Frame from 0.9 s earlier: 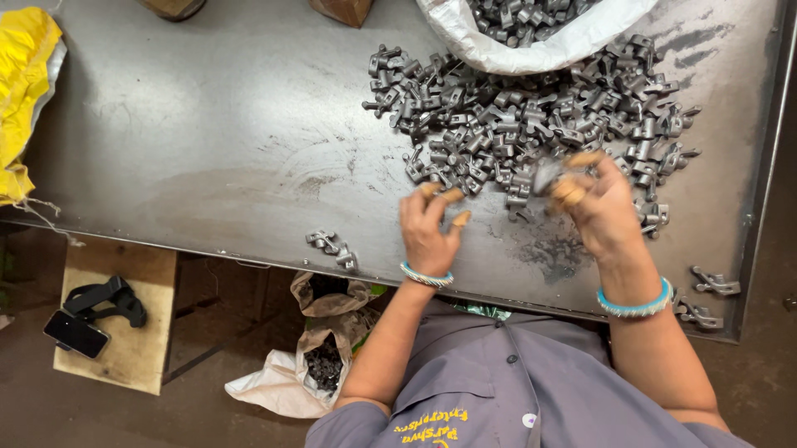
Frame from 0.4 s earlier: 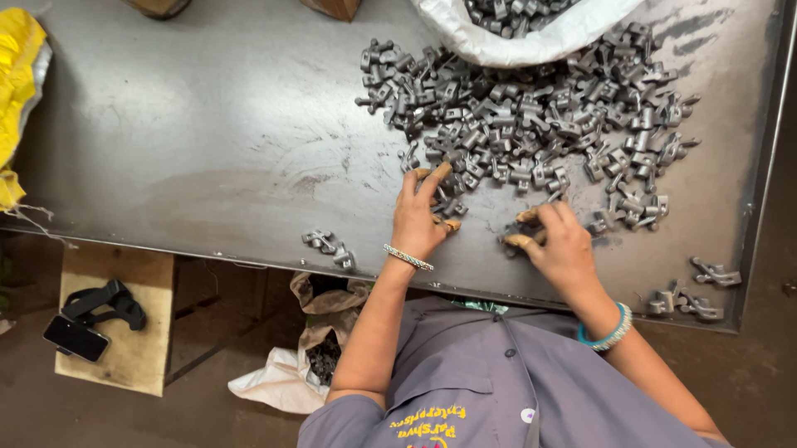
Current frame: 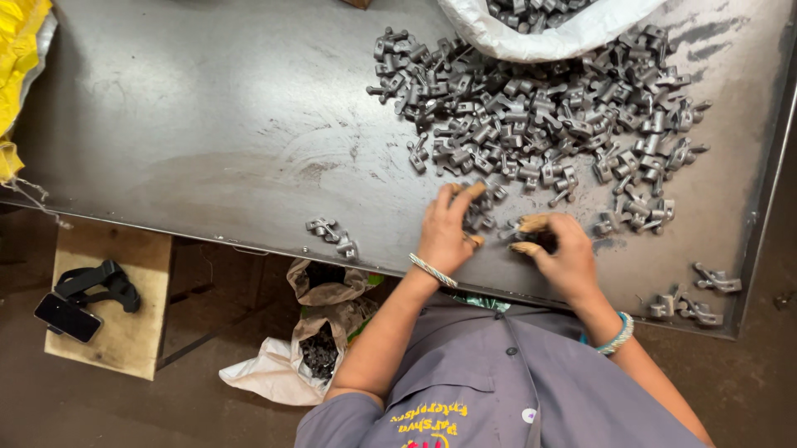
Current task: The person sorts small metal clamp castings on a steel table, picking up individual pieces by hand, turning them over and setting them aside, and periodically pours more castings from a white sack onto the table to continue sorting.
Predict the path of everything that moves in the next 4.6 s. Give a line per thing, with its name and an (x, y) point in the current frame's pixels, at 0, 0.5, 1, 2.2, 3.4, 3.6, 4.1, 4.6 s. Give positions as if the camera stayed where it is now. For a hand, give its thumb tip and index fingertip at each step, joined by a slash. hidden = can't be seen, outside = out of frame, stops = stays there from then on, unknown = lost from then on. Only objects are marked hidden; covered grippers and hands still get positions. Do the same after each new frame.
small metal clamp casting: (516, 233) (552, 222) hidden hidden hidden hidden hidden hidden
bunch of metal clamp castings: (482, 208) (514, 217) (503, 218) hidden hidden hidden hidden hidden
small metal clamp casting: hidden hidden hidden (521, 224) (552, 216) (548, 221) hidden hidden
small metal clamp casting: (417, 154) (417, 154) (417, 154) (417, 154) (417, 154) (417, 154) (417, 150) (434, 182)
left hand: (482, 241)/(479, 186) (511, 246)/(504, 200) (480, 238)/(472, 199) (507, 229)/(498, 216) (501, 247)/(501, 202) (504, 247)/(503, 199) (463, 196)/(443, 138) (477, 222)/(460, 176)
right hand: (519, 245)/(529, 228) (569, 230)/(560, 215) (529, 217)/(517, 192) (545, 225)/(538, 222) (572, 219)/(573, 206) (570, 224)/(565, 212) (521, 186)/(532, 164) (541, 224)/(553, 206)

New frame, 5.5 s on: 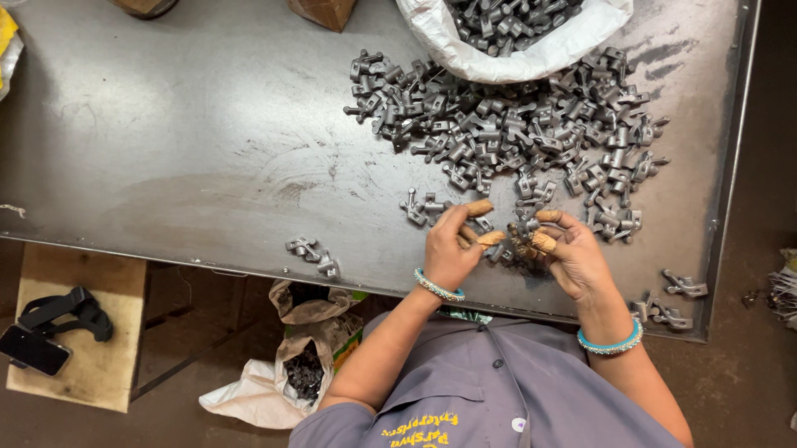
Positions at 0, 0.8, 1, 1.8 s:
small metal clamp casting: (524, 231) (497, 162) hidden hidden
small metal clamp casting: hidden (527, 203) (525, 207) (519, 240)
left hand: (489, 235)/(484, 206) (502, 165)/(501, 154) (479, 142)/(476, 123) (492, 236)/(498, 219)
right hand: (539, 236)/(539, 218) (549, 228)/(548, 196) (536, 224)/(543, 196) (541, 235)/(525, 231)

